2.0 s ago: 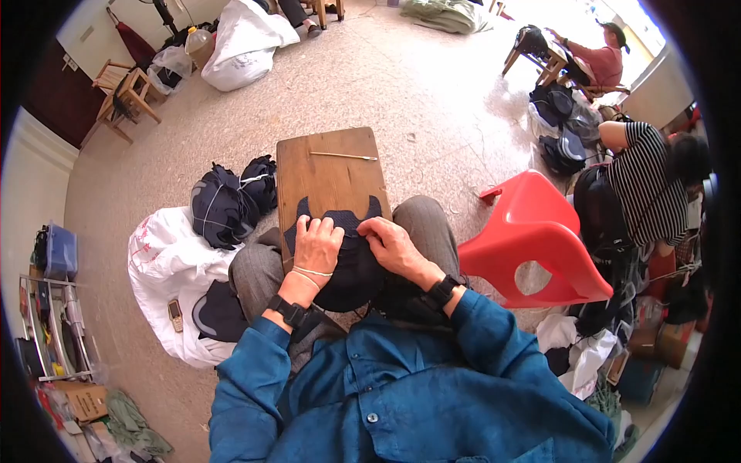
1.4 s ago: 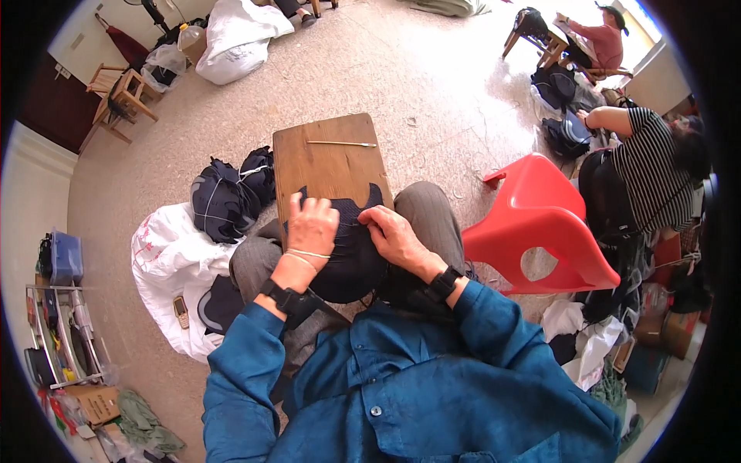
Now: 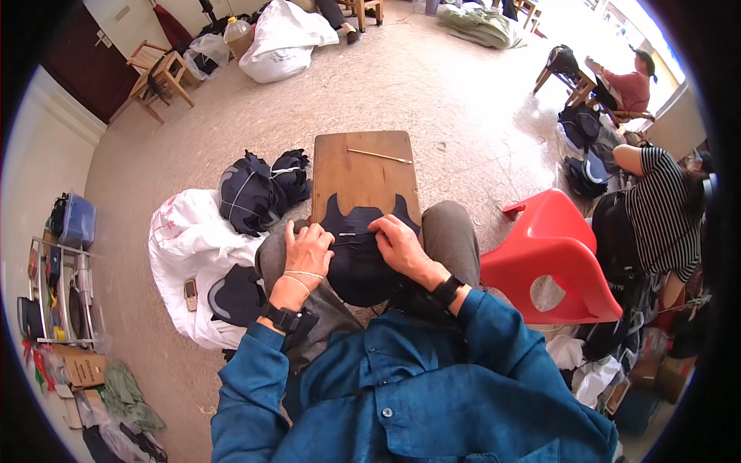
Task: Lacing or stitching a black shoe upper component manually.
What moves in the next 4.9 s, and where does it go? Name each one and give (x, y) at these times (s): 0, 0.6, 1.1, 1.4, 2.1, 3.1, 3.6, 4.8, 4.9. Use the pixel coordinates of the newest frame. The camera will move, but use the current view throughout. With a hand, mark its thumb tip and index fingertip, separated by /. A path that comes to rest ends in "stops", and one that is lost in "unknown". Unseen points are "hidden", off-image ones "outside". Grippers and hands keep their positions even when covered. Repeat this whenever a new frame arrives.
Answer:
short metal lacing needle: (346, 235) (343, 253) (340, 246) (350, 233) (358, 208) (343, 222) stops
left hand: (329, 247)/(331, 240) (343, 234)/(344, 231) (336, 226)/(332, 222) (338, 223)/(332, 222) (335, 237)/(337, 231) (332, 241)/(319, 229) (334, 256)/(328, 249) (345, 268)/(341, 254) (353, 271)/(352, 263)
right hand: (379, 234)/(373, 228) (381, 231)/(374, 226) (376, 236)/(371, 229) (357, 240)/(357, 236) (361, 231)/(363, 227) (390, 253)/(388, 247) (386, 260)/(386, 255) (397, 256)/(393, 254) (397, 256)/(392, 253)

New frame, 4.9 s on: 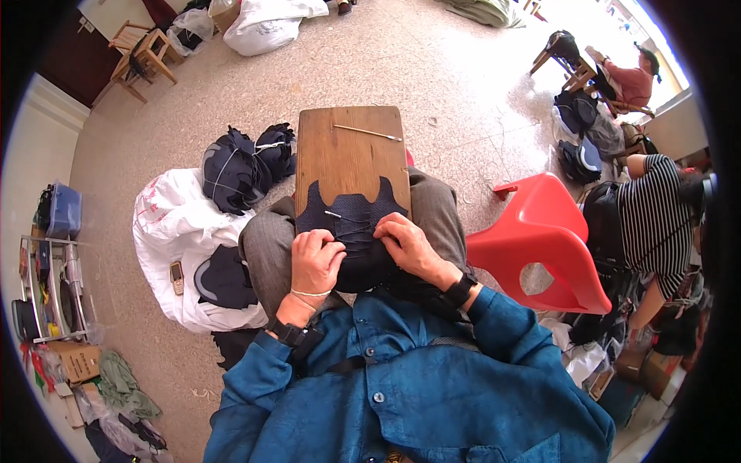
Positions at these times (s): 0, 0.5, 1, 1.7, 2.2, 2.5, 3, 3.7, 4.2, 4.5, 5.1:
left hand: (340, 254)/(339, 246) (340, 250)/(340, 246) (335, 252)/(337, 236) (333, 251)/(334, 231) (339, 255)/(333, 239) (357, 251)/(354, 245) (349, 255)/(346, 252) (348, 256)/(346, 254) (329, 251)/(327, 249) stops
right hand: (385, 238)/(381, 235) (380, 240)/(376, 233) (366, 245)/(363, 234) (351, 241)/(351, 237) (385, 251)/(380, 240) (376, 242)/(372, 231) (375, 240)/(369, 233) (365, 249)/(367, 237) (365, 244)/(366, 237) (350, 242)/(349, 239) (363, 240)/(363, 233)

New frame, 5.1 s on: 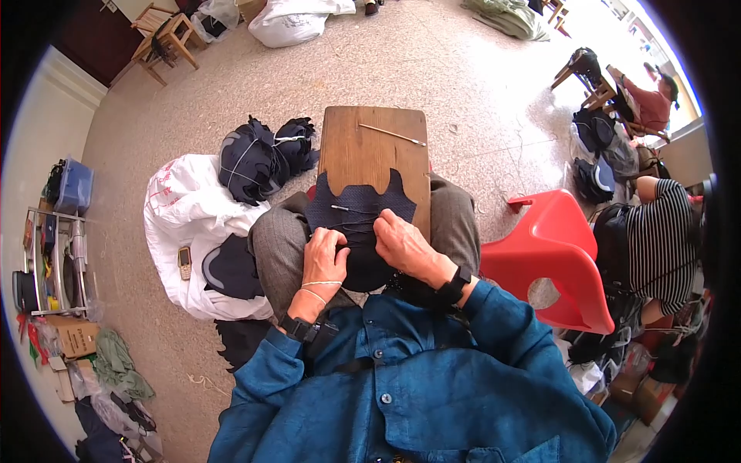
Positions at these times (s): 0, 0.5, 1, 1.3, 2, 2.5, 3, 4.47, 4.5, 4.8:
short metal lacing needle: (339, 207) (339, 207) (339, 207) (339, 207) (339, 207) (339, 207) (339, 207) (342, 198) (342, 196) (367, 189)
left hand: (345, 248)/(343, 242) (346, 244)/(342, 240) (356, 231)/(357, 228) (350, 228)/(348, 226) (347, 231)/(342, 218) (350, 231)/(345, 218) (353, 229)/(350, 219) (341, 213)/(340, 211) (342, 213)/(341, 210) (338, 202)/(340, 200)
right hand: (380, 241)/(381, 234) (390, 235)/(388, 231) (394, 234)/(390, 227) (392, 235)/(388, 228) (374, 220)/(374, 218) (380, 219)/(381, 214) (372, 210)/(375, 206) (363, 204)/(364, 198) (364, 203)/(365, 199) (369, 203)/(369, 202)

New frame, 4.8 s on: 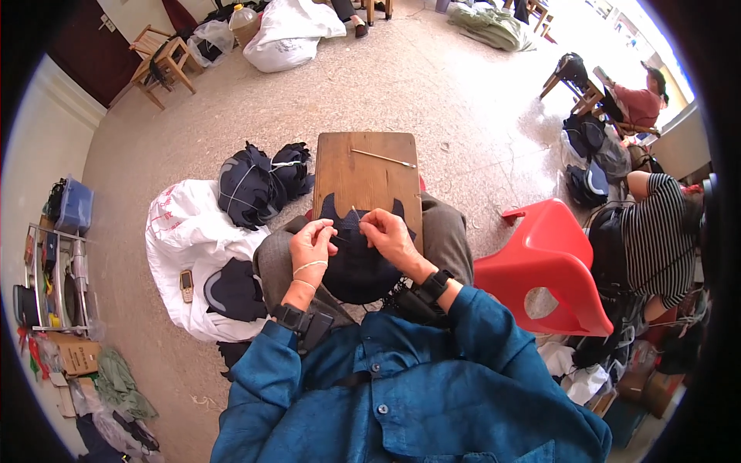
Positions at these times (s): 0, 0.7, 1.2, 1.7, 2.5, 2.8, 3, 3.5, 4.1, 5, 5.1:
short metal lacing needle: (355, 214) (339, 236) (345, 233) (343, 236) (346, 218) (346, 218) (346, 218) (346, 218) (346, 218) (340, 219) (342, 223)
left hand: (333, 226)/(334, 223) (333, 243)/(333, 240) (335, 239)/(336, 237) (332, 236)/(337, 229) (338, 244)/(335, 240) (341, 239)/(341, 236) (341, 247)/(343, 237) (347, 253)/(346, 234) (348, 252)/(346, 236) (341, 251)/(344, 247) (343, 247)/(345, 244)
right hand: (362, 226)/(362, 225) (362, 229)/(361, 229) (360, 240)/(353, 234) (357, 240)/(354, 232) (372, 234)/(374, 232) (361, 246)/(365, 237) (362, 246)/(366, 236) (367, 248)/(371, 243) (405, 262)/(410, 261) (351, 226)/(354, 221) (351, 225)/(354, 221)

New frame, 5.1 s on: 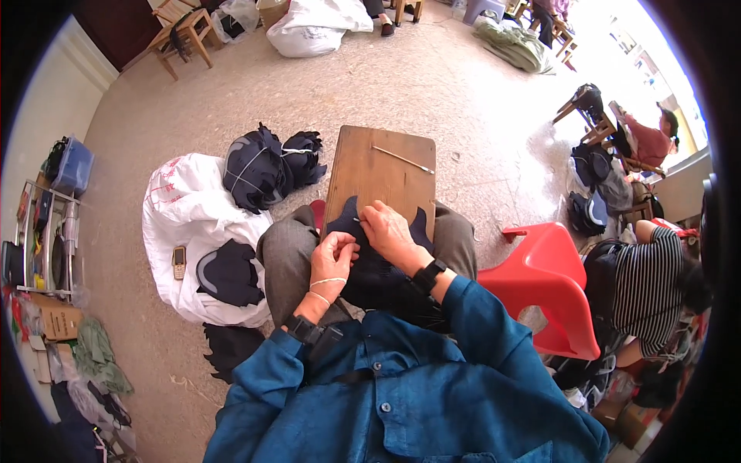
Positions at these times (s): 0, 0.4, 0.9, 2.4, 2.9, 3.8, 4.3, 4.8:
short metal lacing needle: (357, 219) (361, 228) (367, 240) (362, 239) (342, 224) (348, 231) hidden hidden
left hand: (352, 242)/(353, 240) (345, 235)/(346, 232) (359, 240)/(356, 239) (355, 238)/(354, 235) (333, 226)/(330, 229) (341, 230)/(342, 233) (364, 276)/(365, 281) (364, 292)/(375, 297)
right hand: (362, 221)/(366, 218) (384, 241)/(384, 237) (378, 239)/(381, 239) (377, 246)/(377, 233) (377, 244)/(377, 236) (384, 238)/(387, 236) (384, 279)/(384, 274) (373, 313)/(374, 305)

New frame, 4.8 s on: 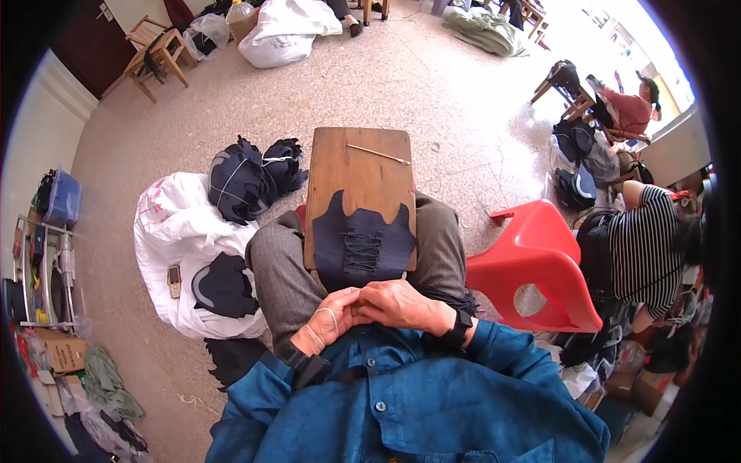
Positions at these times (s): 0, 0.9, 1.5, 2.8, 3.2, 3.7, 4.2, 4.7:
left hand: (355, 288)/(366, 293) (347, 243)/(340, 242) (343, 240)/(338, 240) (344, 243)/(340, 240) (347, 243)/(344, 240) (353, 231)/(342, 234) (334, 242)/(325, 241) (347, 235)/(344, 226)
right hand: (364, 308)/(365, 299) (379, 249)/(379, 244) (372, 244)/(376, 242) (368, 236)/(373, 234) (376, 239)/(377, 233) (385, 260)/(389, 238) (404, 254)/(405, 240) (375, 243)/(377, 239)

